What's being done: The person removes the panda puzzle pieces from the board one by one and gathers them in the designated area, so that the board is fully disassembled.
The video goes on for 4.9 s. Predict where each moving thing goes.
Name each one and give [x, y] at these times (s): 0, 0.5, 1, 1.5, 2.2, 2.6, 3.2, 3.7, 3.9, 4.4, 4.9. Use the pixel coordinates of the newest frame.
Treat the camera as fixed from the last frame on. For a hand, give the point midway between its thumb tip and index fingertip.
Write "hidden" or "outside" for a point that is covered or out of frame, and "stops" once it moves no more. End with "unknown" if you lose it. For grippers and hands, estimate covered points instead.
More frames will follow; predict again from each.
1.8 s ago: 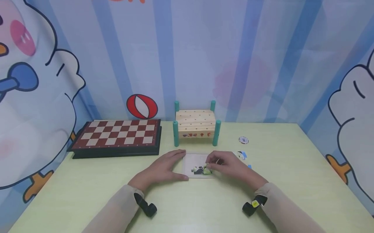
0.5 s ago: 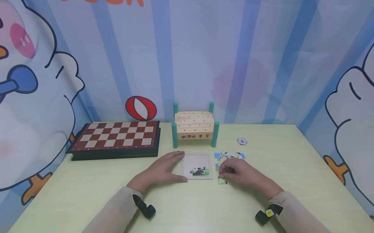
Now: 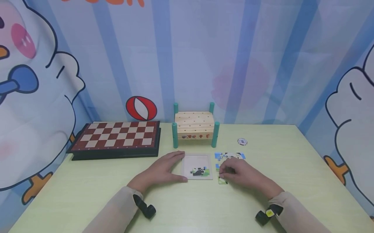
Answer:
right hand: [217, 171] [217, 170] [215, 168] [202, 167] [198, 168] stops

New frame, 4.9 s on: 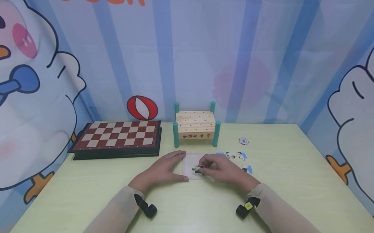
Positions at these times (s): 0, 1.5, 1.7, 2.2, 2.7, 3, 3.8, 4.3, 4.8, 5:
mostly black panda puzzle piece: [198, 170] [199, 169] [202, 169] [224, 168] [236, 177] [237, 181] stops
right hand: [198, 165] [200, 164] [202, 164] [223, 163] [234, 170] [234, 173] [234, 174] [234, 171] [235, 166] [235, 166]

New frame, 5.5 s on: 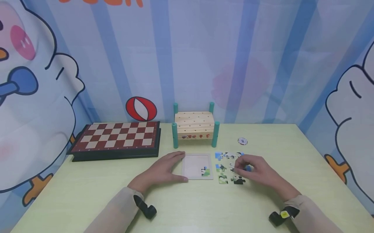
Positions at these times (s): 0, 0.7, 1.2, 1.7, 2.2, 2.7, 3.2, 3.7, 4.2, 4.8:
right hand: [231, 166] [208, 161] [205, 163] stops

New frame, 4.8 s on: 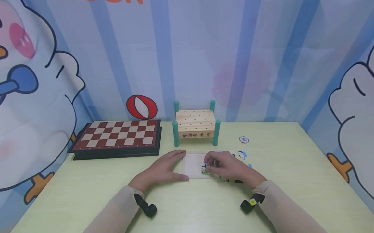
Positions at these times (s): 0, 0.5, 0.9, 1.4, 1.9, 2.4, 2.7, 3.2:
green and blue panda puzzle piece: [206, 170] [209, 167] [226, 167] [243, 173] [253, 179] stops
right hand: [203, 163] [208, 161] [223, 160] [239, 166] [246, 170] stops

